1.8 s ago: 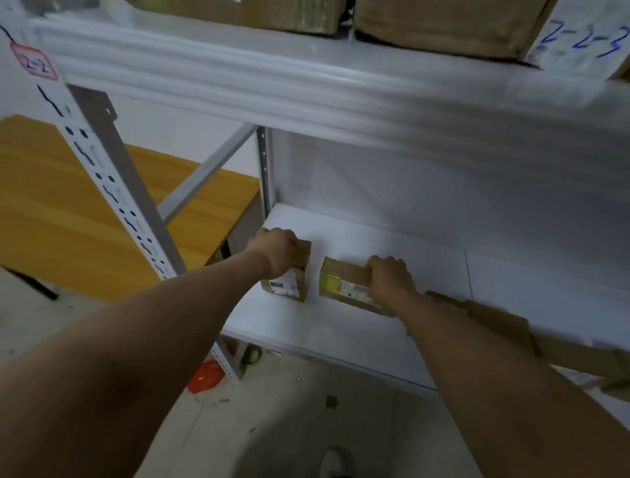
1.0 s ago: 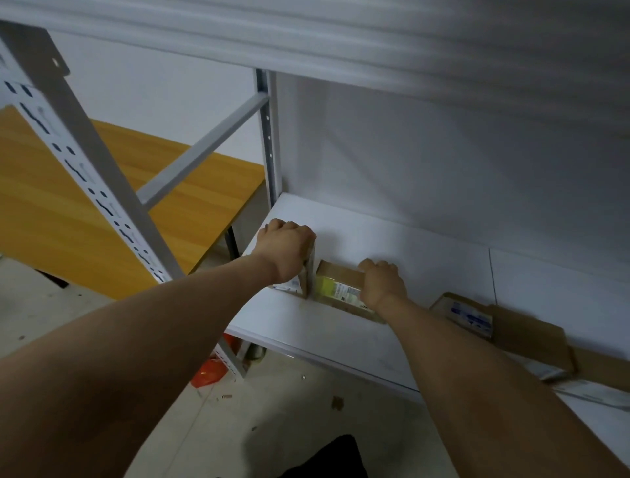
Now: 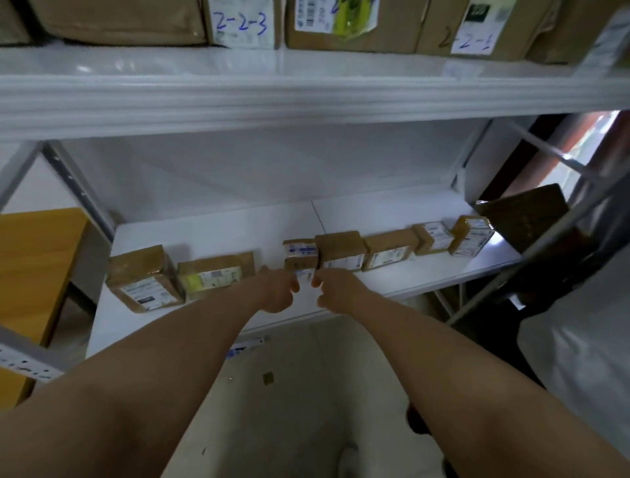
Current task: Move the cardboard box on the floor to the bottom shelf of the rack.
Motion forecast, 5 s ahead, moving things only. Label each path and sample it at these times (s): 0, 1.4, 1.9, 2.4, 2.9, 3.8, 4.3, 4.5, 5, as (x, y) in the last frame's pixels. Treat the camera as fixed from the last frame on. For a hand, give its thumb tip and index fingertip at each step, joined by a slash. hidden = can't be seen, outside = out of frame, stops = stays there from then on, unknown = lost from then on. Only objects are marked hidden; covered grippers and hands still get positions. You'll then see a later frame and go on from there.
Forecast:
small box with blue-printed tape: (300, 256) (300, 256) (300, 256) (291, 247) (268, 252) (267, 257) stops
medium brown box with plain top: (341, 251) (341, 251) (341, 251) (341, 251) (319, 253) (299, 248) stops
long narrow brown box: (390, 248) (389, 243) (385, 248) (393, 242) (376, 245) (364, 240) (368, 236) (371, 236) (374, 237)
small box with large white label: (432, 238) (432, 238) (432, 238) (432, 238) (432, 238) (432, 238) (430, 235) (429, 237) (403, 238)
left hand: (286, 296)/(295, 286) (326, 260)/(326, 246) (327, 259)/(334, 220) (316, 263)/(313, 227) (294, 260)/(293, 228) (351, 249)/(349, 224) (389, 243)/(387, 226) (378, 241)/(377, 228) (372, 247)/(373, 228)
right hand: (320, 299)/(314, 281) (394, 250)/(386, 230) (391, 250)/(376, 231) (368, 253)/(351, 219) (346, 257)/(330, 231) (384, 235)/(374, 218) (433, 240)/(435, 225) (434, 247)/(433, 229) (405, 252)/(402, 234)

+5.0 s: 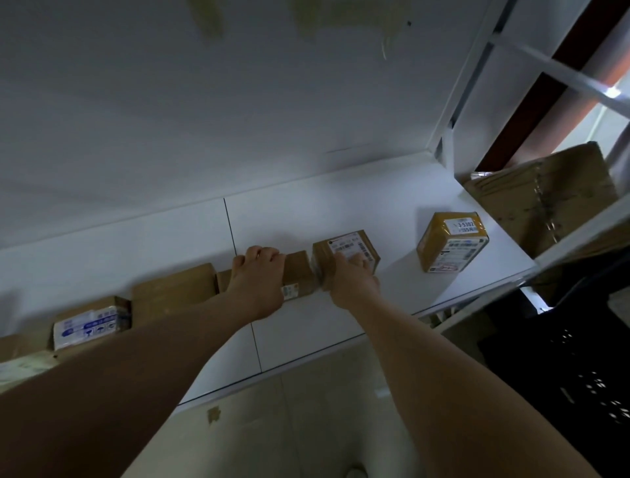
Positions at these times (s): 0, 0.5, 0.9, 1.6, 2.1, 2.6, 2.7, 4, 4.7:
small box with large white label: (345, 255) (334, 258) (344, 257) (350, 255) (345, 256) (336, 267) stops
small yellow-taped box: (453, 242) (453, 242) (459, 237) (402, 239) (387, 239) (410, 247) stops
left hand: (277, 289)/(283, 253) (280, 288)/(286, 252) (324, 275)/(331, 246) (342, 273)/(347, 241) (324, 275)/(323, 247) (263, 262)/(271, 228) (230, 280)/(243, 254) unknown
right hand: (340, 286)/(340, 253) (342, 278)/(337, 256) (422, 247)/(420, 217) (395, 238)/(411, 217) (374, 248)/(392, 215) (319, 231)/(337, 246) (285, 237)/(311, 258) unknown

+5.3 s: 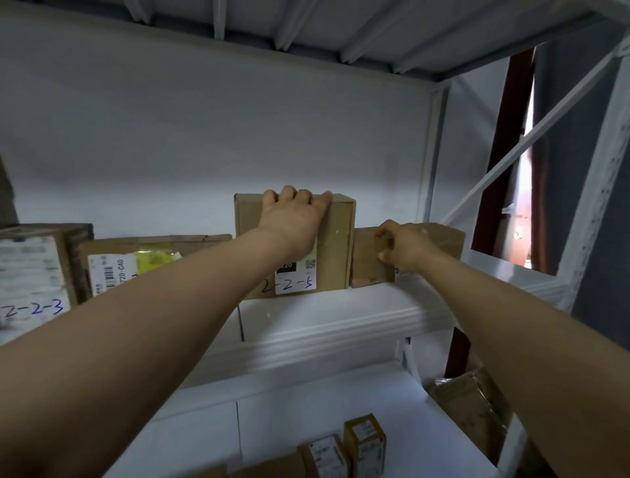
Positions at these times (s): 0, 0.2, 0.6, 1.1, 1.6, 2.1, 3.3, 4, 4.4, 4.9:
left hand: (298, 228)/(326, 183) (302, 232)/(325, 182) (288, 236)/(298, 182) (69, 246)/(81, 180) outside outside outside outside outside outside
right hand: (380, 252)/(377, 232) (380, 257)/(375, 232) (347, 200)/(335, 209) (136, 217)/(120, 228) (57, 221)/(30, 224) outside outside outside outside outside

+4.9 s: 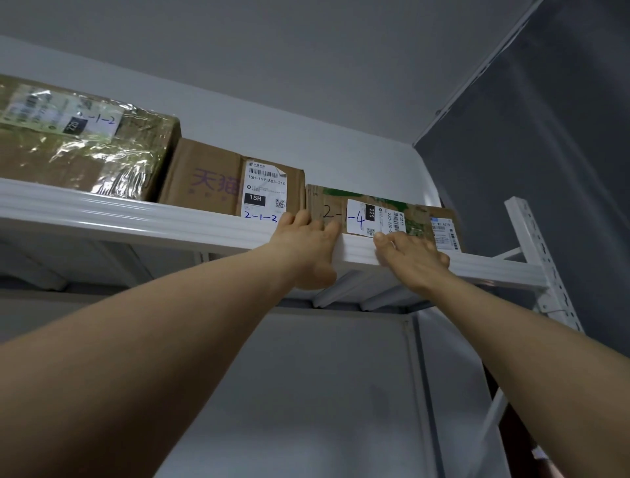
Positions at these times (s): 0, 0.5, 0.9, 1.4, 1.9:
left hand: (328, 266)/(335, 228) (319, 270)/(330, 224) (324, 259)/(327, 229) (320, 267)/(329, 227) (243, 228)/(244, 217)
right hand: (381, 231)/(384, 240) (339, 224)/(344, 233) (344, 219)/(344, 230) (359, 220)/(360, 232) (278, 194)/(280, 224)

